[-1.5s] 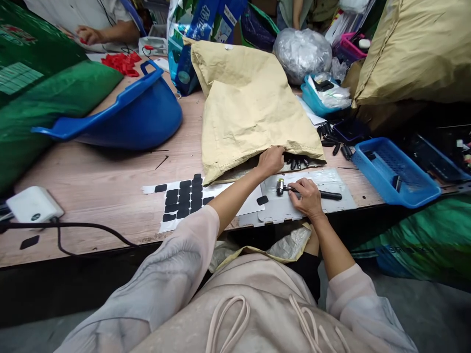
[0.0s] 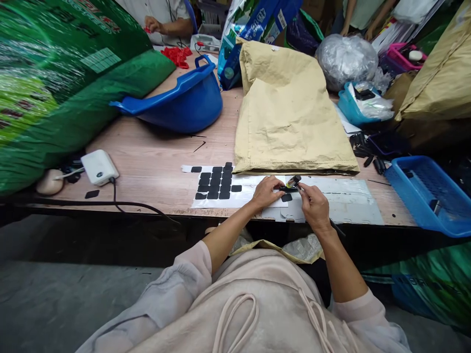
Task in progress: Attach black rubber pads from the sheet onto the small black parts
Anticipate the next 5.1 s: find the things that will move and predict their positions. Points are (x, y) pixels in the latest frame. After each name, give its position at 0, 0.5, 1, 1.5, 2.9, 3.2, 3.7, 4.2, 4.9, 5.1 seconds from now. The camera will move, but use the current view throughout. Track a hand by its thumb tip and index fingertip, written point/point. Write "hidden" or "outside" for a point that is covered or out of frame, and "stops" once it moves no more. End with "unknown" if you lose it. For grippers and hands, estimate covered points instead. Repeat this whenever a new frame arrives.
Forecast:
small mallet with black handle: (309, 199) (317, 192) (317, 194) (320, 200) (312, 200) (310, 201) (309, 210) (314, 207) (340, 197) (341, 198)
small black part: (286, 189) (288, 190) (287, 189) (288, 189) (287, 193) (287, 193) (284, 191) (288, 192) (291, 193) (294, 238)
left hand: (282, 192)/(284, 187) (284, 193)/(285, 189) (283, 192)/(285, 188) (283, 191)/(285, 189) (283, 196)/(280, 194) (286, 196)/(284, 191) (286, 196)/(284, 192) (286, 196)/(284, 193) (289, 197)/(287, 195) (286, 239)/(288, 236)
right hand: (302, 190)/(297, 183) (309, 189)/(303, 175) (312, 190)/(307, 180) (316, 195)/(312, 188) (306, 195)/(302, 189) (305, 197)/(300, 191) (300, 198)/(294, 191) (306, 197)/(301, 191) (327, 188)/(324, 182) (327, 188)/(325, 182)

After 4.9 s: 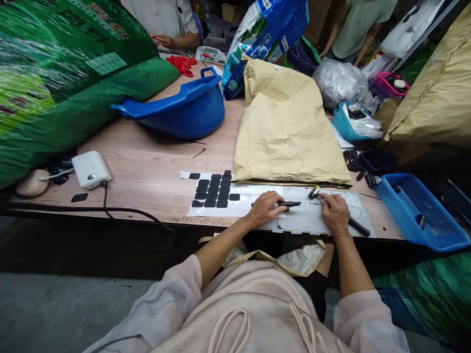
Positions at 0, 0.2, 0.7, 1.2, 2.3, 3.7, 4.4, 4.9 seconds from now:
small mallet with black handle: (335, 209) (336, 210) (336, 209) (335, 210) (336, 210) (305, 216) (329, 214) (329, 212)
small black part: (288, 204) (291, 249) hidden hidden hidden hidden hidden hidden
small black part: hidden hidden hidden hidden (282, 190) (277, 199) (278, 200) (280, 195)
left hand: (287, 208)/(284, 205) (283, 250)/(284, 247) (268, 249)/(262, 255) (277, 178)/(277, 178) (278, 194)/(278, 192) (282, 203)/(280, 200) (280, 203)/(279, 201) (276, 194)/(276, 202)
right hand: (323, 199)/(320, 194) (323, 199)/(320, 194) (323, 199)/(320, 194) (322, 200)/(320, 194) (322, 200)/(321, 195) (295, 205)/(288, 198) (318, 201)/(314, 195) (318, 202)/(315, 196)

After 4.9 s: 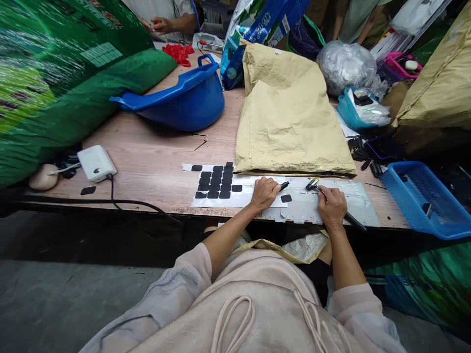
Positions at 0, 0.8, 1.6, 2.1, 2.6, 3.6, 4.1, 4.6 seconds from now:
small mallet with black handle: (332, 202) (331, 203) (331, 204) (332, 203) (332, 203) (332, 202) (321, 198) (304, 206)
small black part: hidden hidden hidden (288, 172) (282, 192) (283, 191) (283, 191) (280, 193)
left hand: (278, 185)/(278, 193) (281, 240)/(280, 238) (293, 155)/(292, 156) (286, 176)/(286, 174) (280, 196)/(279, 192) stops
right hand: (320, 192)/(317, 187) (319, 192)/(316, 187) (319, 193)/(315, 187) (319, 193)/(316, 187) (320, 192)/(317, 187) (321, 192)/(317, 187) (312, 191)/(308, 183) (297, 196)/(291, 188)

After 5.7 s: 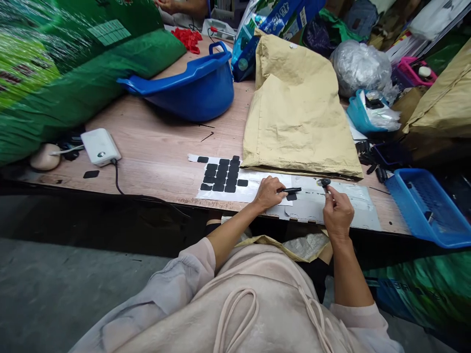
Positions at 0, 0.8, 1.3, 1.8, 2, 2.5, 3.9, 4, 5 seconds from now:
small mallet with black handle: (333, 202) (345, 211) (346, 211) (345, 211) (345, 212) (345, 211) (308, 202) (304, 206) (306, 209)
small black part: (289, 189) (291, 188) (278, 232) hidden hidden hidden hidden hidden hidden
left hand: (285, 193)/(286, 192) (283, 185)/(279, 195) (276, 232)/(272, 238) (282, 187)/(282, 188) (275, 161)/(277, 158) (278, 151)/(277, 151) (280, 192)/(281, 188) stops
right hand: (328, 194)/(326, 186) (336, 198)/(335, 192) (336, 198)/(335, 192) (337, 198)/(335, 192) (336, 198)/(336, 192) (336, 198)/(336, 192) (300, 194)/(297, 185) (295, 195)/(291, 187) (298, 197)/(292, 188)

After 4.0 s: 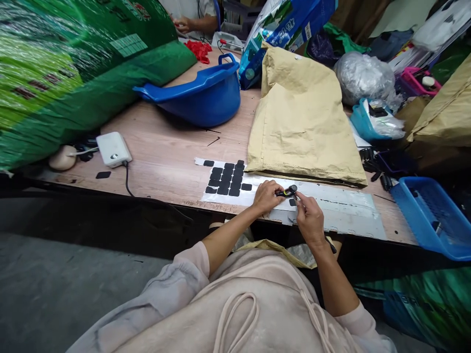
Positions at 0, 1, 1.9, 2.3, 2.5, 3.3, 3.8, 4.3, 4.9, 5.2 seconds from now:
small mallet with black handle: (307, 212) (309, 215) (343, 217) (343, 218) (343, 217) (343, 218) (344, 218) (343, 217) (311, 211) (305, 215)
small black part: (283, 193) (283, 195) (288, 190) (290, 246) hidden hidden hidden hidden hidden hidden
left hand: (283, 198)/(284, 194) (284, 198)/(285, 195) (282, 189)/(279, 198) (285, 246)/(286, 244) (271, 237)/(267, 239) (279, 149)/(283, 144) (273, 161)/(272, 154) (284, 201)/(286, 196) (283, 200)/(283, 197) (283, 200)/(282, 198)
right hand: (299, 201)/(295, 193) (302, 203)/(295, 194) (333, 205)/(332, 199) (333, 205)/(332, 199) (333, 205)/(332, 199) (333, 205)/(333, 200) (333, 205)/(332, 200) (334, 205)/(334, 199) (304, 202)/(300, 192) (298, 205)/(291, 196)

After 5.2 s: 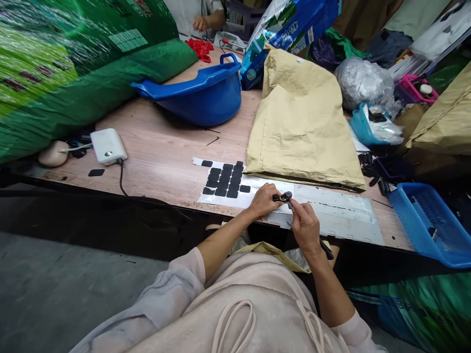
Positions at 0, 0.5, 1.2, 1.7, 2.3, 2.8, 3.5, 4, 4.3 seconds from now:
small mallet with black handle: (303, 219) (319, 216) (344, 217) stops
small black part: (279, 198) (282, 200) (284, 195) (289, 212) (290, 247) (283, 239) hidden hidden hidden
left hand: (281, 202)/(281, 200) (281, 203)/(281, 200) (280, 191)/(275, 201) (285, 204)/(292, 222) (294, 242)/(286, 252) (289, 231)/(284, 248) (288, 212)/(287, 217) (276, 146)/(281, 141) (285, 156)/(280, 156)
right hand: (297, 208)/(290, 199) (314, 207)/(311, 198) (334, 205)/(332, 198) stops

